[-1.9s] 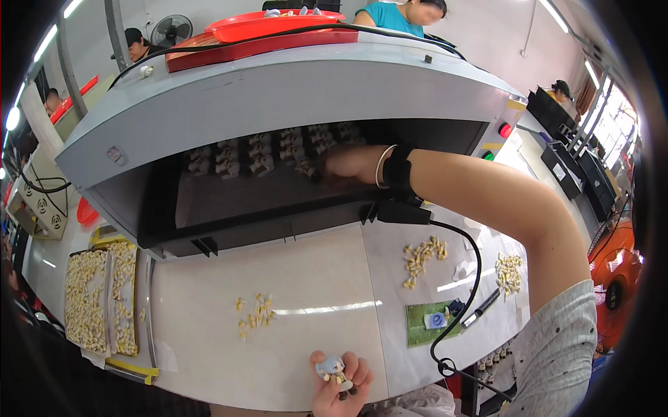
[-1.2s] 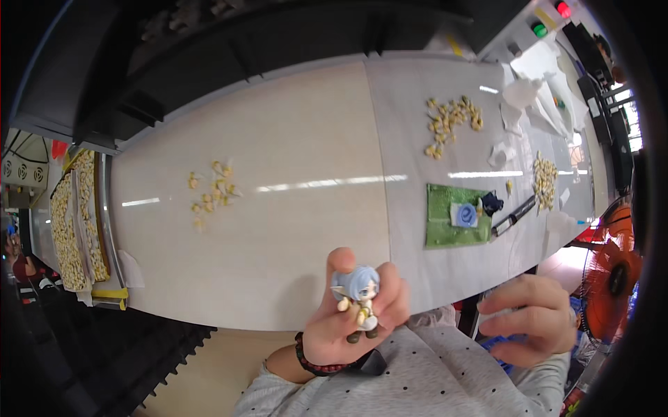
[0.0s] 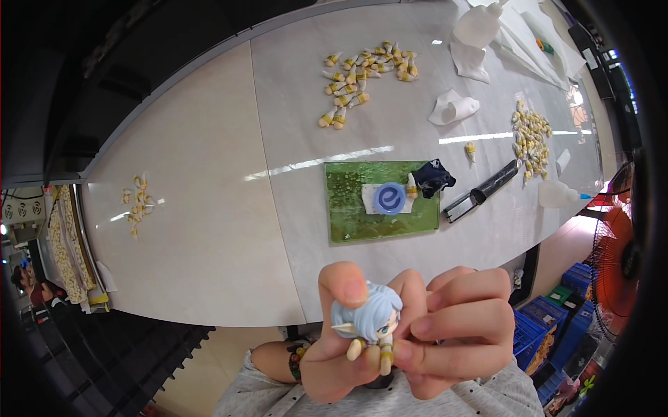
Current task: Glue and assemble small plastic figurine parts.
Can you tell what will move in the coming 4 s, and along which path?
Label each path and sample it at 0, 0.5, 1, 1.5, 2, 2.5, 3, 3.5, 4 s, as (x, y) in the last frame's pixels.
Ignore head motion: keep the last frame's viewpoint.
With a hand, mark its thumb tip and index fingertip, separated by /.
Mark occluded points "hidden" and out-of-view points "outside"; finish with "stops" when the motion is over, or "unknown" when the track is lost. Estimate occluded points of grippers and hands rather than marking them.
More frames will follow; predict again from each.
blue-haired figurine: (369, 323) (391, 317) (393, 333) (432, 342) (496, 273) (491, 270) hidden hidden hidden
left hand: (359, 367)/(337, 293) (377, 376)/(372, 277) (391, 392)/(389, 321) (412, 401)/(391, 291) (330, 394)/(318, 284) (295, 382)/(274, 283) outside/(281, 391) outside outside
right hand: (390, 344)/(393, 358) (411, 349)/(434, 304) (382, 363)/(420, 323) (445, 350)/(456, 323) (496, 276)/(501, 274) (491, 277)/(496, 272) (526, 272)/(530, 270) (482, 256)/(488, 258) (479, 253)/(485, 255)

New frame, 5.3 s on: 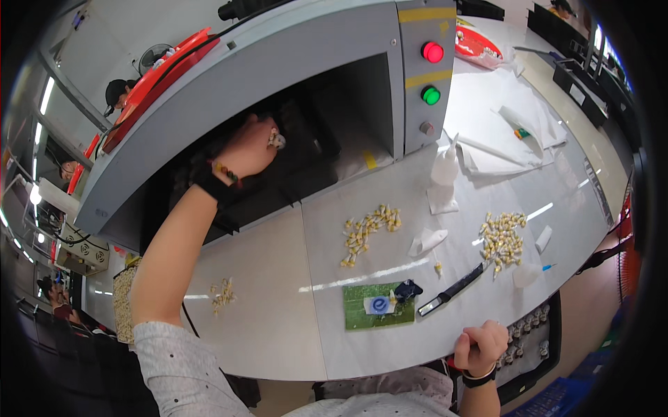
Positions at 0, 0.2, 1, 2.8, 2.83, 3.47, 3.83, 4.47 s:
blue-haired figurine: (276, 140) (289, 176) (365, 354) (367, 366) (367, 366) (371, 369) (371, 368) (375, 374)
glue bottle with blue needle tip: (528, 274) (528, 274) (524, 266) (413, 365) (414, 365) (467, 361) (548, 259) (503, 278)
left hand: (265, 145)/(270, 129) (275, 200)/(282, 171) (348, 367)/(363, 335) (382, 396)/(354, 359) (382, 396)/(354, 359) (383, 396)/(363, 361) (381, 397)/(364, 360) (385, 404)/(372, 368)
right hand: (465, 334)/(468, 334) (467, 336)/(471, 334) (530, 272)/(540, 250) (448, 389)/(434, 367) (450, 389)/(435, 367) (503, 375)/(496, 348) (549, 260)/(563, 239) (465, 305)/(454, 289)

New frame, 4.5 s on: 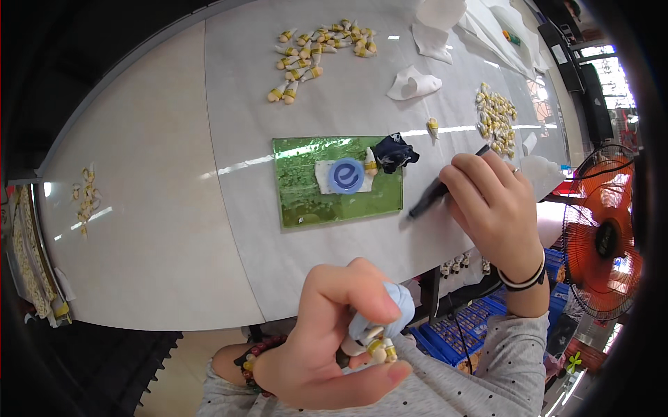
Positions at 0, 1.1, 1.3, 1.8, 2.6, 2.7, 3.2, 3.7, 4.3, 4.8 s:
blue-haired figurine: (378, 327) (382, 324) (382, 325) (384, 328) (389, 336) (392, 337) (394, 339) (393, 338) (396, 342) (389, 345)
black utility knife: (444, 186) (521, 270) (514, 306) (498, 314) (499, 317) (505, 314) (512, 322) (514, 323) (502, 315) (504, 325)
left hand: (398, 372)/(387, 326) (398, 379)/(393, 312) (400, 380)/(399, 313) (398, 371)/(394, 317) (397, 372)/(405, 320) (399, 377)/(409, 321) (405, 384)/(414, 318) (404, 382)/(414, 314) (408, 378)/(420, 316) (412, 389)/(398, 322)
right hand: (463, 196)/(455, 169) (558, 255)/(543, 235) (541, 318)/(531, 288) (556, 324)/(517, 322) (458, 336)/(461, 326) (458, 339)/(462, 329) (446, 361)/(454, 344) (446, 357)/(453, 341) (455, 346)/(458, 336) (475, 355)/(479, 343)

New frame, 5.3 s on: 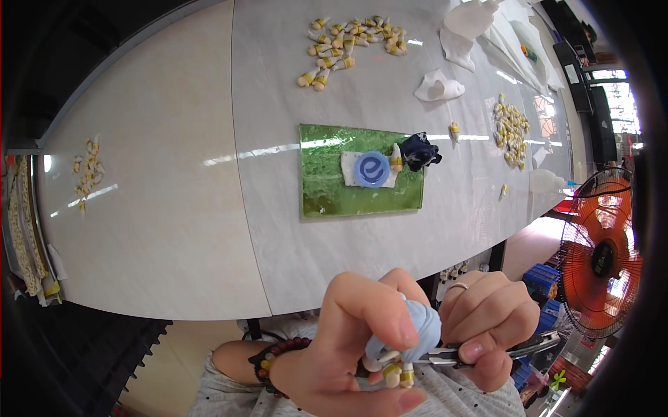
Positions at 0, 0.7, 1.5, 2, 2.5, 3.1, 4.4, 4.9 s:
blue-haired figurine: (405, 344) (400, 317) (549, 268) (484, 274) (470, 270) hidden hidden hidden
blue-haired figurine: hidden hidden hidden hidden outside (371, 328) (365, 314) (364, 321)
glue bottle with blue needle tip: (546, 181) (546, 181) (546, 181) (546, 181) (546, 181) (546, 180) (527, 289) (515, 289)
black utility knife: (496, 352) (477, 192) (480, 184) stops
left hand: (420, 398)/(397, 327) (399, 377)/(390, 280) outside outside unknown
right hand: (483, 374)/(475, 348) (501, 189)/(498, 152) (547, 289)/(539, 261) (479, 278)/(484, 277) (465, 262)/(467, 261) (536, 181)/(539, 171) (561, 316)/(520, 284) (553, 316)/(501, 279)

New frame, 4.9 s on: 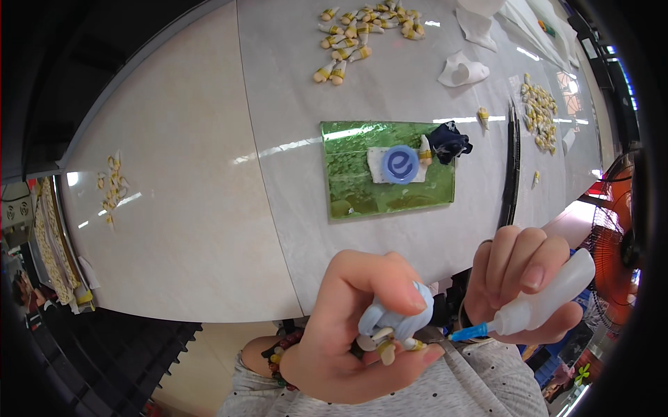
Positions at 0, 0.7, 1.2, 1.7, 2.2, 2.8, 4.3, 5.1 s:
blue-haired figurine: (392, 325) (400, 323) (404, 327) (403, 331) (406, 332) (428, 330) (438, 343) (439, 351)
glue bottle with blue needle tip: (545, 297) (540, 306) (540, 314) (585, 312) (564, 159) (571, 166) stops
black utility knife: (511, 170) (511, 170) (511, 170) (511, 170) (511, 170) (517, 184) (529, 337) (543, 338)
left hand: (430, 347)/(411, 293) (428, 364)/(416, 280) (419, 375)/(415, 316) (418, 361)/(412, 293) (424, 359)/(422, 290) (443, 369)/(454, 296) (444, 386)/(471, 309) (438, 390)/(471, 330)
right hand: (579, 324)/(532, 283) (576, 333)/(532, 286) (567, 339)/(525, 297) (597, 331)/(594, 283) (575, 166)/(588, 157) (524, 200)/(521, 184) (492, 379)/(501, 354) (496, 385)/(491, 371)

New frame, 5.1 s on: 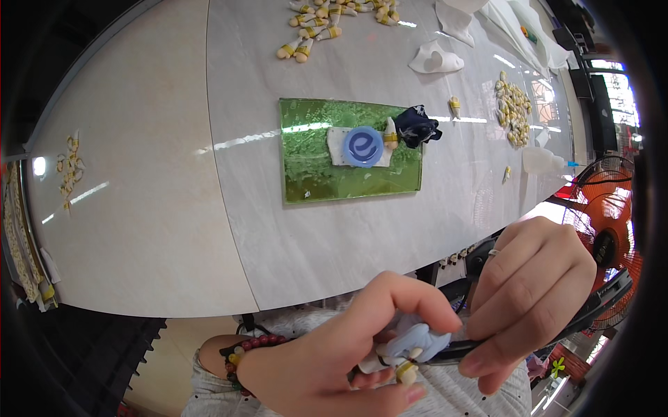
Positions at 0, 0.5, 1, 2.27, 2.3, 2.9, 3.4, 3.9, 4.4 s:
blue-haired figurine: (409, 348) (410, 349) (407, 351) (395, 349) (389, 348) (387, 310) (383, 310) (429, 287) (484, 274)
black utility knife: (527, 332) (527, 335) (524, 334) (483, 360) (500, 356) (482, 200) (484, 173) stops
left hand: (412, 390)/(444, 325) (418, 392)/(443, 320) (402, 382)/(443, 333) (398, 381)/(424, 327) (401, 381)/(423, 335) (393, 376)/(399, 267) (386, 381)/(388, 257) outside/(383, 274) unknown
right hand: (476, 382)/(471, 368) (473, 383)/(471, 370) (473, 383)/(471, 365) (475, 386)/(490, 363) (502, 382)/(517, 355) (500, 199)/(490, 166) (431, 333)/(455, 287) (417, 355)/(434, 312) (479, 322)/(485, 279)

